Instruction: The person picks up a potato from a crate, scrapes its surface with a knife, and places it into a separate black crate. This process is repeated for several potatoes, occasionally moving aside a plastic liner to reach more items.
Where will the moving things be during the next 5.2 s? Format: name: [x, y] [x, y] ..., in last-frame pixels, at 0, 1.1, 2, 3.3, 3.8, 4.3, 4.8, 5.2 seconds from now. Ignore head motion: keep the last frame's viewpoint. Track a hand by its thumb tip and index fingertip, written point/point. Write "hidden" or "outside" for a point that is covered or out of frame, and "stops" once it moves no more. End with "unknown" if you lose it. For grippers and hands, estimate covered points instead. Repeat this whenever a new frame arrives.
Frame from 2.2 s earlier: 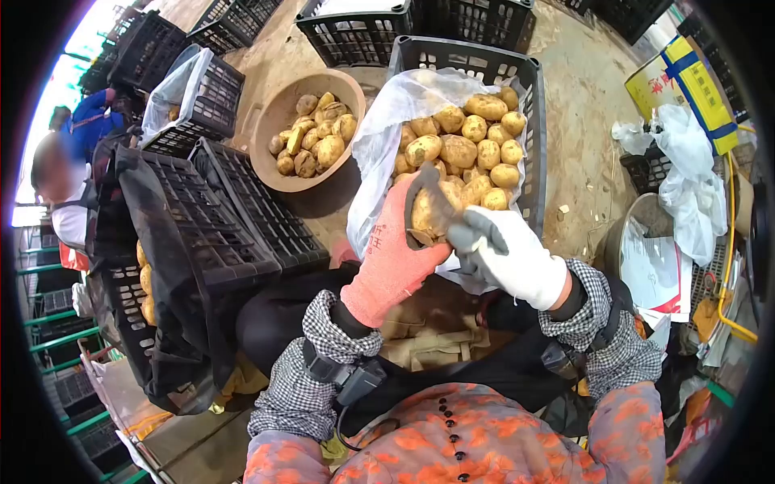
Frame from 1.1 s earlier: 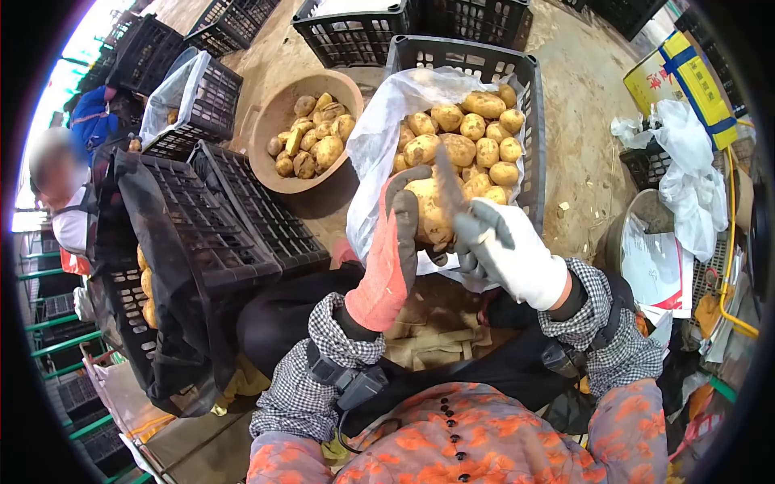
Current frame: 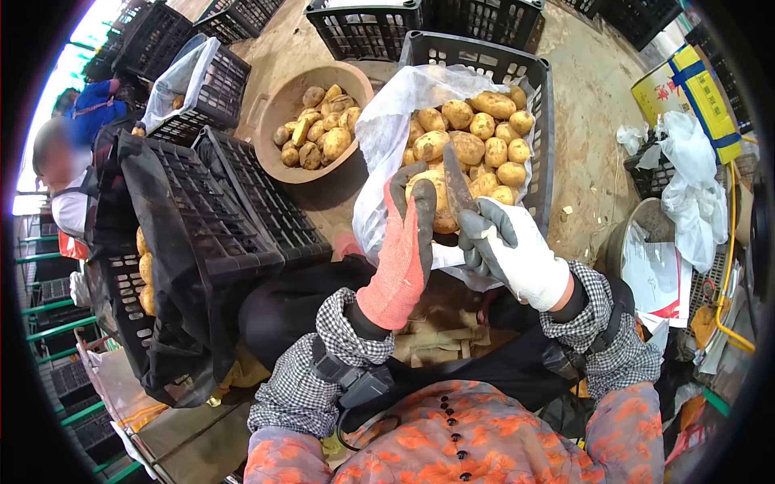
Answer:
wooden-handled knife: [469, 221] [460, 232] [473, 234] [487, 223] [482, 227] [555, 187] [561, 170] [531, 197]
muddy yellow potato: [434, 203] [421, 205] [443, 219] [441, 211] [437, 211] [114, 252] hidden hidden
round yellow potato: hidden hidden hidden hidden hidden [410, 216] [428, 210] [442, 206]
left hand: [414, 184]/[438, 172] [414, 202]/[422, 188] [457, 252]/[444, 181] [463, 251]/[439, 170] [458, 247]/[435, 172] [101, 288]/[108, 197] [413, 223]/[421, 195] [438, 253]/[429, 158]
right hand: [461, 223]/[464, 238] [466, 245]/[475, 225] [467, 242]/[464, 241] [477, 210]/[467, 227] [473, 220]/[457, 227] [570, 139]/[544, 167] [573, 131]/[543, 157] [536, 157]/[514, 185]

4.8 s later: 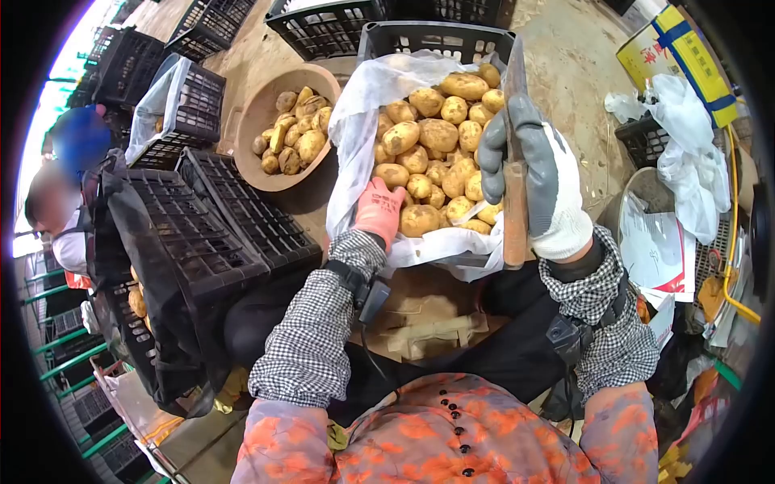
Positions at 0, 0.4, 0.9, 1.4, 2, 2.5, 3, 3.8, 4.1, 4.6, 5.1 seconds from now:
wooden-handled knife: [515, 157] [478, 193] [455, 207] [418, 238] [419, 246] [415, 246] [411, 254] [417, 251] [441, 236] [550, 166] [489, 188]
round yellow potato: [373, 218] [387, 211] [382, 230] [370, 240] [379, 246] [377, 251] [377, 255] [374, 255] [324, 240] hidden hidden
oval potato with mud patch: [391, 175] [391, 175] [391, 175] [391, 175] [391, 175] [391, 175] [391, 175] [391, 175] [391, 175] [391, 175] [406, 167]
left hand: [390, 219]/[396, 189] [377, 264]/[366, 164] [357, 244]/[390, 194] [318, 241]/[386, 212] [325, 226]/[384, 220] [324, 230]/[385, 226] [328, 233]/[386, 224] [316, 241]/[369, 226] [263, 249]/[318, 213] [390, 176]/[388, 155] [399, 170]/[403, 149]
right hand: [524, 111]/[493, 144] [477, 148]/[459, 181] [452, 163]/[437, 205] [403, 236]/[417, 256] [400, 240]/[404, 264] [401, 239]/[410, 265] [398, 256]/[413, 267] [401, 239]/[408, 266] [435, 211]/[430, 250] [570, 106]/[533, 143] [488, 138]/[470, 171]

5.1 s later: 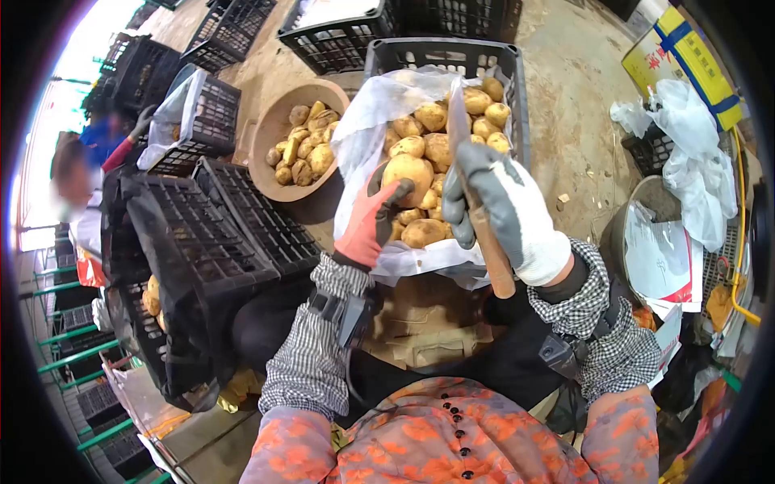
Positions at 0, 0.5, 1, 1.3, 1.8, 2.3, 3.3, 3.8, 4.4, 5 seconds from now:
wooden-handled knife: [473, 200] [423, 225] [442, 221] [443, 227] [422, 238] [435, 228] [423, 233] [431, 240] [434, 235] [418, 238]
oval potato with mud patch: [407, 180] [378, 212] [385, 218] [384, 225] [377, 232] [370, 227] [391, 226] [384, 223] [381, 226] [378, 234]
left hand: [400, 183]/[405, 163] [404, 244]/[374, 173] [390, 248]/[380, 181] [397, 259]/[380, 184] [394, 256]/[381, 197] [375, 254]/[361, 181] [407, 253]/[385, 191] [406, 255]/[367, 190] [375, 225]/[370, 186] [403, 256]/[376, 199]
right hand: [472, 153]/[457, 184] [408, 215]/[414, 231] [429, 197]/[426, 218] [427, 204]/[427, 229] [408, 256]/[419, 253] [418, 212]/[419, 228] [418, 229]/[417, 229] [415, 217]/[412, 224] [424, 208]/[418, 229] [405, 238]/[416, 246]

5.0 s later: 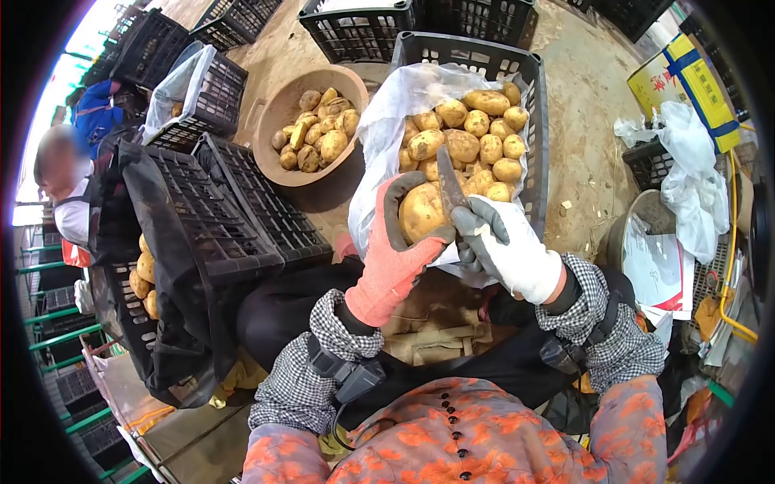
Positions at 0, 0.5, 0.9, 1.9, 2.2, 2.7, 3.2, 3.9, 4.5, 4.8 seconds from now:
wooden-handled knife: [464, 221] [492, 212] [540, 177] [638, 157] [633, 158] [623, 151] [541, 181] [481, 212] hidden hidden
oval potato with mud patch: [425, 214] [413, 209] [128, 232] hidden hidden hidden hidden hidden hidden hidden
small yellow potato: hidden hidden hidden [435, 189] [435, 189] [439, 170] [431, 139] [422, 233] [312, 411] [197, 466]
large rough potato: hidden hidden hidden hidden hidden [454, 196] [478, 182] [395, 178] [277, 373] [161, 454]
left hand: [447, 239]/[419, 180] [365, 185]/[425, 185] [127, 275]/[151, 191] [434, 199]/[429, 174] [430, 202]/[426, 173] [444, 191]/[439, 163] [453, 202]/[470, 163] [372, 203]/[410, 161] [237, 384]/[264, 341] [175, 474]/[162, 453]
right hand: [454, 220]/[457, 231] [487, 179]/[477, 204] [553, 129]/[527, 157] [659, 122]/[633, 121] [660, 116]/[630, 119] [645, 107]/[614, 112] [528, 164]/[511, 143] [466, 224]/[447, 194] [521, 140]/[488, 133] [523, 128]/[493, 121]

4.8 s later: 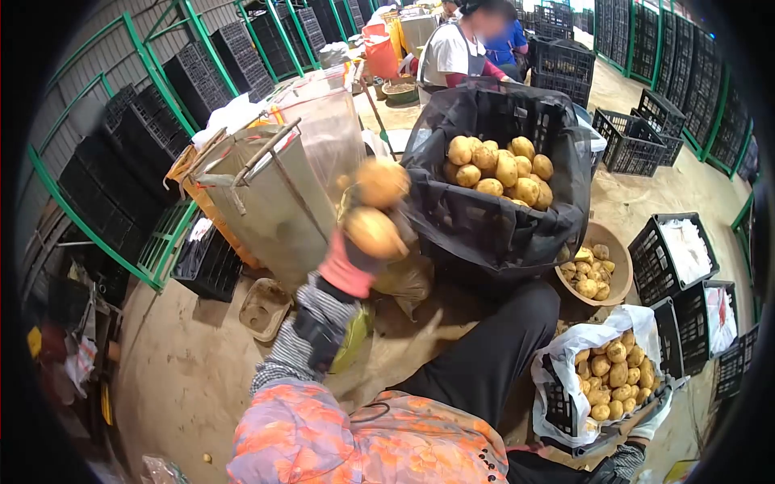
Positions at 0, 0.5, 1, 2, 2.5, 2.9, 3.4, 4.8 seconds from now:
wooden-handled knife: hidden hidden [662, 392] [643, 387] [652, 394] [662, 389] hidden [692, 422]
large rough potato: [380, 183] [458, 201] [674, 336] [640, 371] [645, 373] [645, 362] [596, 338] hidden
left hand: [343, 193]/[379, 183] [443, 202]/[463, 180] [668, 344]/[679, 324] [623, 388]/[652, 361] [632, 392]/[646, 355] [637, 377]/[650, 344] [591, 329]/[601, 322] [595, 419]/[612, 406]
right hand: [668, 385]/[663, 372] [669, 384]/[664, 371] [671, 379]/[657, 380] [643, 387]/[641, 386] [659, 378]/[658, 372] [669, 379]/[661, 378] [663, 387]/[658, 383] [703, 419]/[705, 404]

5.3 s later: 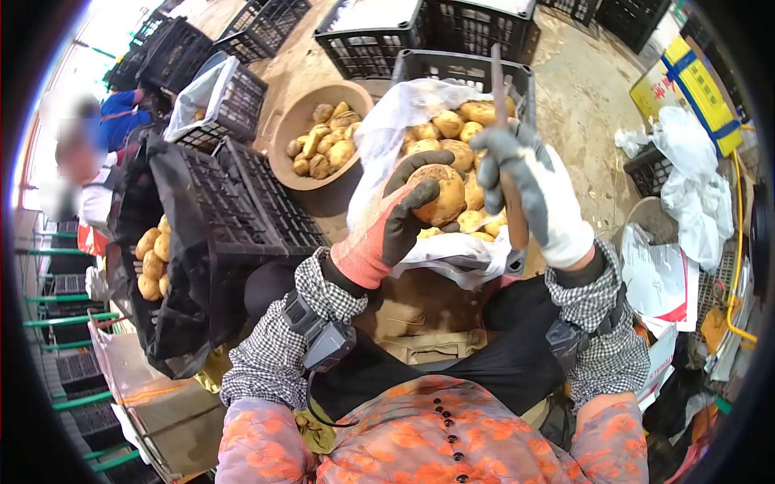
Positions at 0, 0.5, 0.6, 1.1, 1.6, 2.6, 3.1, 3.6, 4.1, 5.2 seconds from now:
wooden-handled knife: [506, 151] [443, 180] [448, 176] [435, 207] [434, 199] [424, 214] [423, 217] [441, 200] [443, 196] hidden
dirt-speckled yellow potato: [437, 195] [406, 203] [409, 201] [400, 197] [396, 192] [389, 192] [395, 195] [396, 193] [388, 198] [170, 403]
left hand: [433, 182]/[444, 158] [390, 176]/[418, 177] [372, 172]/[408, 163] [385, 183]/[388, 164] [365, 180]/[385, 165] [370, 189]/[376, 168] [384, 204]/[375, 173] [375, 188]/[392, 166] [351, 184]/[393, 172] [159, 421]/[153, 389]
right hand: [502, 144]/[479, 148] [430, 182]/[434, 190] [434, 175]/[439, 183] [433, 217]/[432, 200] [422, 202]/[424, 202] [419, 220]/[415, 218] [421, 229]/[418, 226] [435, 187]/[430, 204] [434, 190]/[434, 206] [488, 136]/[485, 146]

